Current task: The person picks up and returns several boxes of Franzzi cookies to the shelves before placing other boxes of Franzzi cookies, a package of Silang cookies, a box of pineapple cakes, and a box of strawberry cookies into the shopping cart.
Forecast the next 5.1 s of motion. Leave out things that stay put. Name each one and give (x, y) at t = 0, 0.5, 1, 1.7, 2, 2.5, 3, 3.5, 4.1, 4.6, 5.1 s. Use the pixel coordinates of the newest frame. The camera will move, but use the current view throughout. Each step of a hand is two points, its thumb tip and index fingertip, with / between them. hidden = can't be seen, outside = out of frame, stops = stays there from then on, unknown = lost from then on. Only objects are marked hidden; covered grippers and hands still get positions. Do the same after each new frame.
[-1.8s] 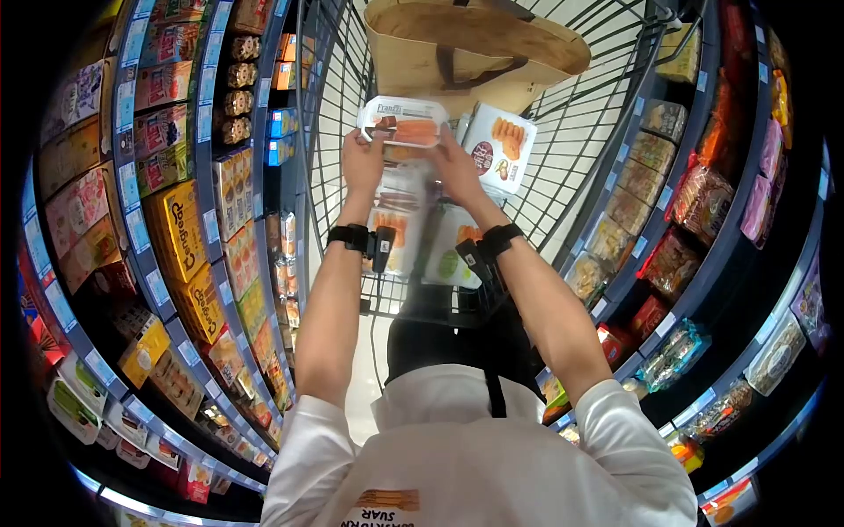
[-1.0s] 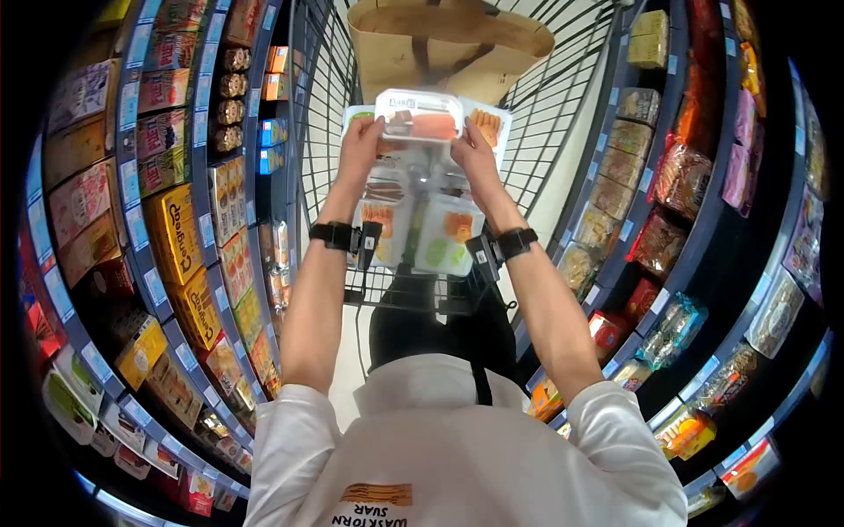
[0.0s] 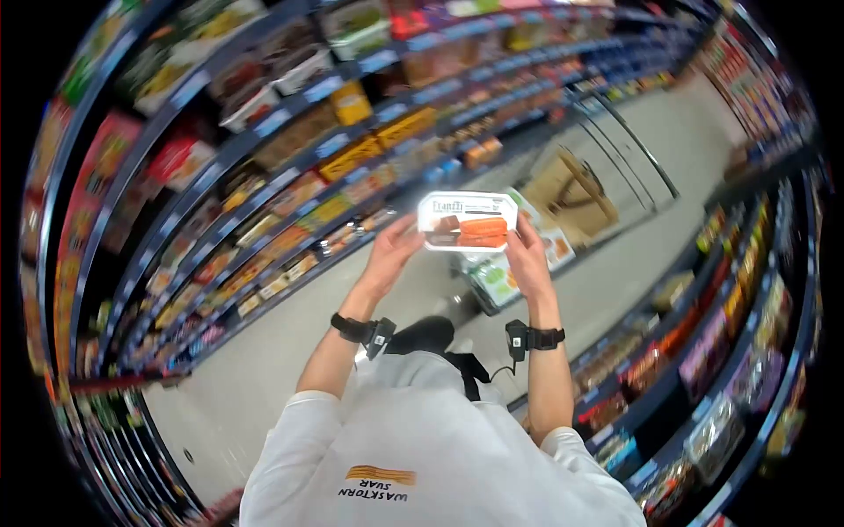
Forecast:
white Franzzi tub with orange rolls: (467, 221) (273, 206) (232, 127) (239, 95) stops
left hand: (422, 237)/(423, 215) (245, 236)/(247, 220) (211, 155)/(205, 140) (224, 111)/(217, 104) (229, 112)/(219, 105) (222, 109)/(217, 102) (241, 140)/(235, 134) (410, 267)/(416, 266) (487, 304)/(487, 303) (499, 227)/(493, 219) (496, 211)/(488, 194)
right hand: (506, 230)/(506, 207) (300, 194)/(300, 175) (254, 121)/(257, 106) (252, 86)/(261, 78) (249, 85)/(259, 76) (248, 87)/(256, 76) (301, 114)/(310, 100) (421, 281)/(428, 274) (526, 317)/(523, 311) (522, 254)/(524, 250) (508, 227)/(516, 230)

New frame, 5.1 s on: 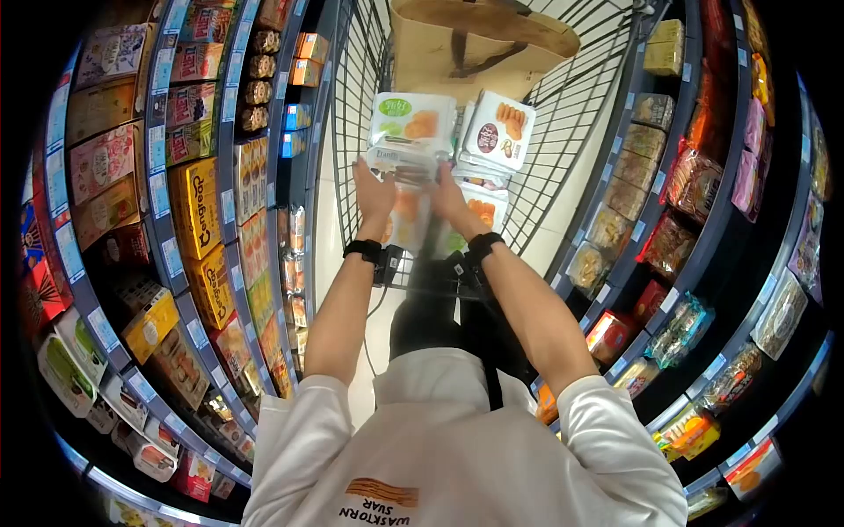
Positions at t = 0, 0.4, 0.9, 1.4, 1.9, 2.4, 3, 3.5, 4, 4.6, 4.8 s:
white Franzzi tub with dark brown rolls: (401, 165) (410, 169) (448, 249) (394, 408) (259, 503) (203, 504) (125, 462) (122, 448) stops
left hand: (389, 171)/(358, 157) (396, 177)/(374, 165) (396, 260)/(391, 258) (361, 420)/(352, 417) (282, 509)/(259, 509) (239, 509)/(213, 509) (158, 477)/(141, 473) (150, 464)/(137, 465) (146, 458)/(136, 457) (157, 464)/(141, 467) (159, 458)/(146, 459)
right hand: (424, 183)/(436, 163) (430, 186)/(439, 171) (485, 244)/(484, 236) (426, 406)/(430, 392) (280, 511)/(266, 501) (221, 515)/(199, 503) (126, 464)/(98, 444) (124, 441)/(95, 422) (121, 446)/(94, 427) (125, 435)/(96, 417) (126, 433)/(96, 416)

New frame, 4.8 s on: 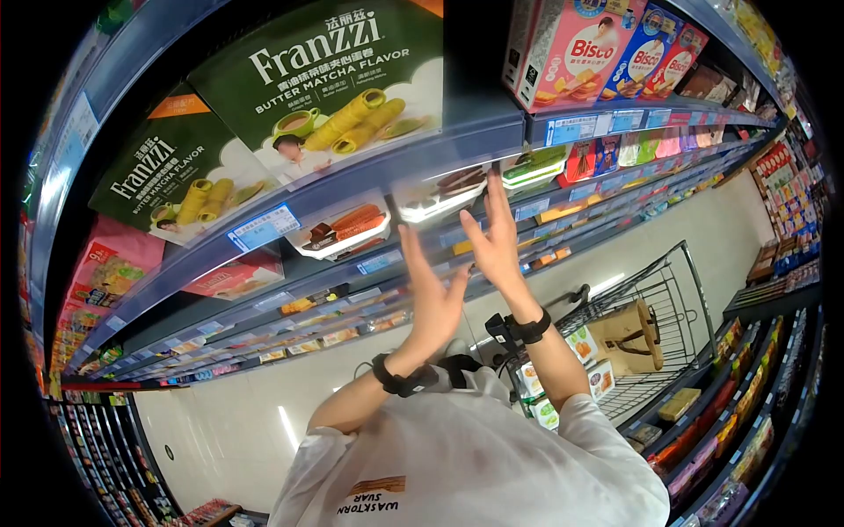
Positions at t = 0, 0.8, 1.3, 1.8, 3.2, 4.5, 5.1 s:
wire shopping cart: (613, 343) (613, 343) (613, 343) (613, 343) (613, 343) (609, 355) (603, 361)
left hand: (463, 270)/(411, 229) (447, 252)/(400, 220) (447, 251)/(405, 220) (473, 300)/(459, 261) (548, 446)/(540, 456) (564, 429)/(556, 433) (556, 456)/(550, 442)
right hand: (467, 215)/(494, 175) (456, 220)/(494, 181) (455, 223)/(489, 183) (474, 280)/(501, 244) (574, 478)/(571, 471) (628, 405)/(628, 398) (629, 412)/(629, 402)

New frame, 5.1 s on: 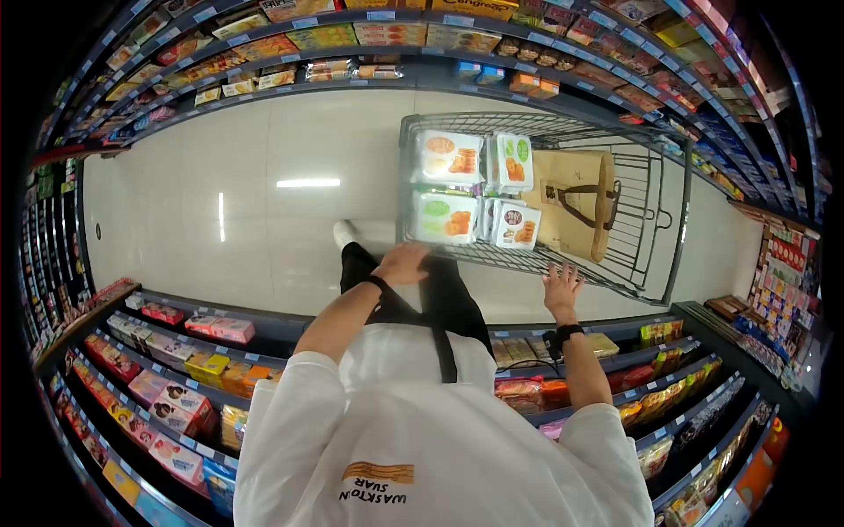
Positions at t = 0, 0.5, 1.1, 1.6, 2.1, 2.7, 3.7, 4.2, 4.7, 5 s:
white cookie pack with orange label: (450, 157) (450, 157) (450, 157) (450, 157) (450, 157) (450, 157) (271, 157) (261, 160) (126, 101) (87, 95)
wire shopping cart: (541, 200) (508, 193) (459, 188) (398, 173) (333, 154) stops
left hand: (424, 274)/(427, 250) (355, 256)/(366, 242) (290, 255)/(310, 234) (247, 253)/(263, 232) (199, 176)/(211, 156) (181, 184)/(195, 161) (237, 149)/(244, 154) (182, 175)/(193, 156) (75, 154)/(75, 134) unknown
right hand: (544, 279)/(550, 265) (470, 270)/(496, 263) (414, 261)/(439, 256) (345, 249)/(370, 246) (263, 229)/(285, 230) (233, 230)/(252, 230) (256, 143)/(266, 156) (199, 177)/(214, 179) (78, 163)/(87, 140) unknown

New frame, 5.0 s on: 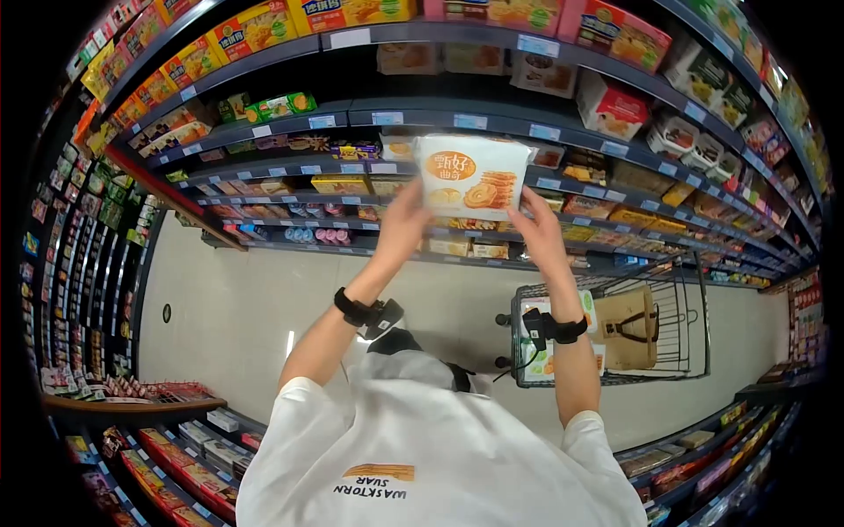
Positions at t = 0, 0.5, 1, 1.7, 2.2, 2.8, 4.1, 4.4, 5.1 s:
white cookie pack with orange label: (473, 178) (410, 88) (402, 75) (404, 75) (405, 68) stops
white cookie pack with green label: (542, 361) (542, 361) (542, 361) (542, 361) (542, 361) (542, 361) (546, 353) (552, 356) (534, 315)
left hand: (430, 211)/(423, 173) (381, 113)/(376, 94) (382, 73)/(379, 68) (374, 79)/(373, 70) (405, 131)/(405, 138) (510, 327)/(493, 338) (553, 355)/(540, 359) (551, 363)/(539, 361) (514, 331)/(510, 319)
right hand: (511, 208)/(519, 189) (429, 101)/(446, 91) (418, 71)/(424, 69) (423, 82)/(434, 72) (427, 145)/(437, 132) (527, 382)/(531, 376) (560, 357)/(555, 359) (571, 352)/(568, 353) (551, 323)/(556, 317)

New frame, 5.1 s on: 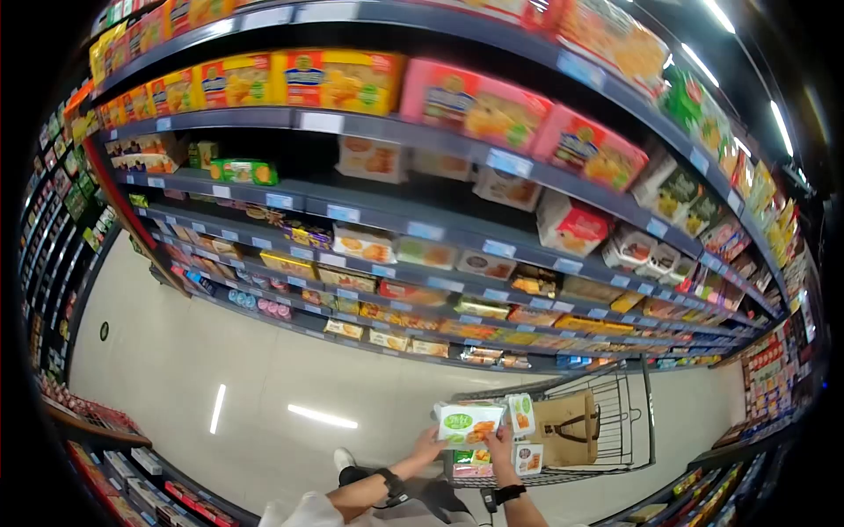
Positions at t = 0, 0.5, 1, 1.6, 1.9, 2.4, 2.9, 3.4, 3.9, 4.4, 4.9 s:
white cookie pack with green label: (470, 423) (372, 346) (409, 302) (446, 255) (426, 242) (428, 221) (442, 177) (444, 178) (442, 176) (443, 178) hidden
left hand: (448, 439)/(444, 426) (341, 361)/(337, 331) (364, 313)/(364, 290) (402, 264)/(404, 246) (386, 252)/(390, 232) (394, 222)/(398, 211) (424, 187)/(413, 195) (425, 172)/(421, 162) (429, 179)/(422, 159) (431, 178)/(423, 165) (436, 205)/(438, 199)
right hand: (486, 433)/(492, 427) (412, 376)/(426, 358) (457, 347)/(465, 318) (486, 296)/(494, 276) (467, 283)/(475, 265) (464, 259)/(473, 242) (466, 205)/(477, 187) (467, 196)/(475, 179) (464, 192)/(469, 179) (461, 195)/(468, 181) (472, 213)/(480, 200)

